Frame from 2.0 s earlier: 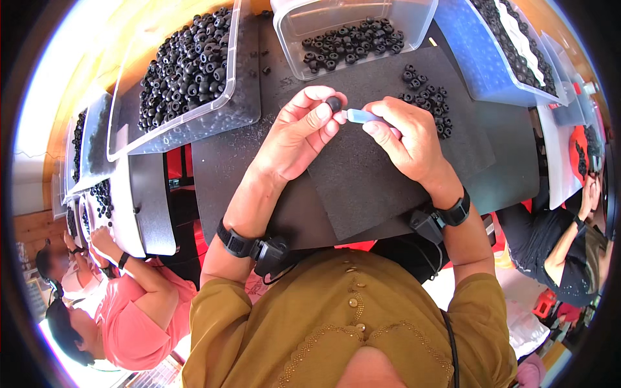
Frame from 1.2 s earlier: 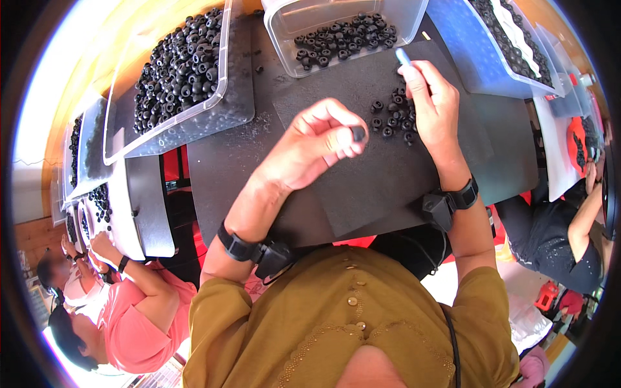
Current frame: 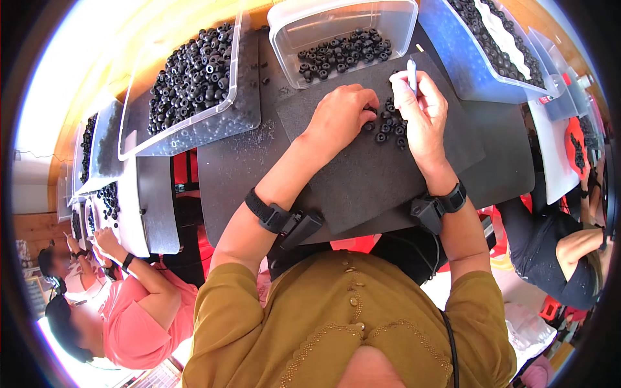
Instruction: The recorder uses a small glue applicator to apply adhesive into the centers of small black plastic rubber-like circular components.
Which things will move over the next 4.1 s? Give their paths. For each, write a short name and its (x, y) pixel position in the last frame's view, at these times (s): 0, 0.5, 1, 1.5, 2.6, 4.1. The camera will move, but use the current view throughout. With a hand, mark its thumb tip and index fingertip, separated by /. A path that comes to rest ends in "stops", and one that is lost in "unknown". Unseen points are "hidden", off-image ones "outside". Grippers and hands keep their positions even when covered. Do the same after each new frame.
light blue pen-shaped applicator tool: (412, 80) (361, 116) (353, 120) (353, 119) (362, 121) (353, 120)
small black rubber ring: (372, 111) (326, 109) (327, 112) (328, 112) (342, 130) (329, 113)
left hand: (368, 113)/(372, 104) (313, 116)/(322, 97) (319, 120)/(321, 100) (315, 116)/(317, 107) (327, 121)/(331, 116) (315, 112)/(322, 107)
right hand: (397, 81)/(394, 84) (356, 117)/(357, 113) (349, 128)/(354, 120) (350, 126)/(356, 118) (347, 134)/(345, 118) (355, 122)/(361, 116)

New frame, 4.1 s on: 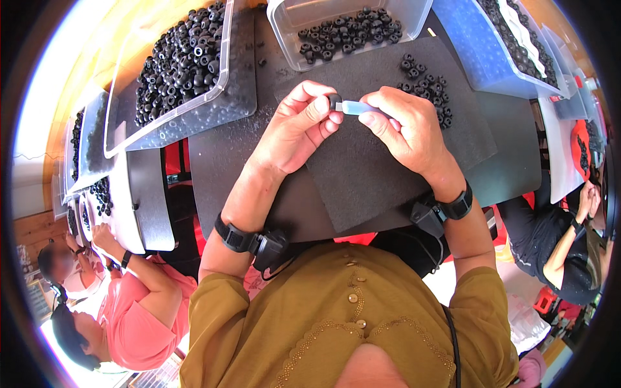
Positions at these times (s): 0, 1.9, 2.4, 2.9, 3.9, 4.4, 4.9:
light blue pen-shaped applicator tool: (362, 109) (377, 105) (386, 99) (364, 110) (395, 74) (380, 99) (381, 106)
small black rubber ring: (335, 101) (351, 103) (335, 99) (334, 102) (345, 115) (358, 128) (357, 118)
left hand: (319, 100)/(327, 94) (335, 109)/(344, 90) (320, 102)/(336, 87) (320, 105)/(328, 93) (335, 109)/(337, 108) (345, 122)/(346, 120) (347, 117)/(351, 112)
right hand: (364, 112)/(370, 105) (358, 113)/(363, 97) (374, 105)/(376, 96) (364, 118)/(368, 109) (389, 80)/(383, 79) (364, 118)/(364, 118) (359, 122)/(362, 112)

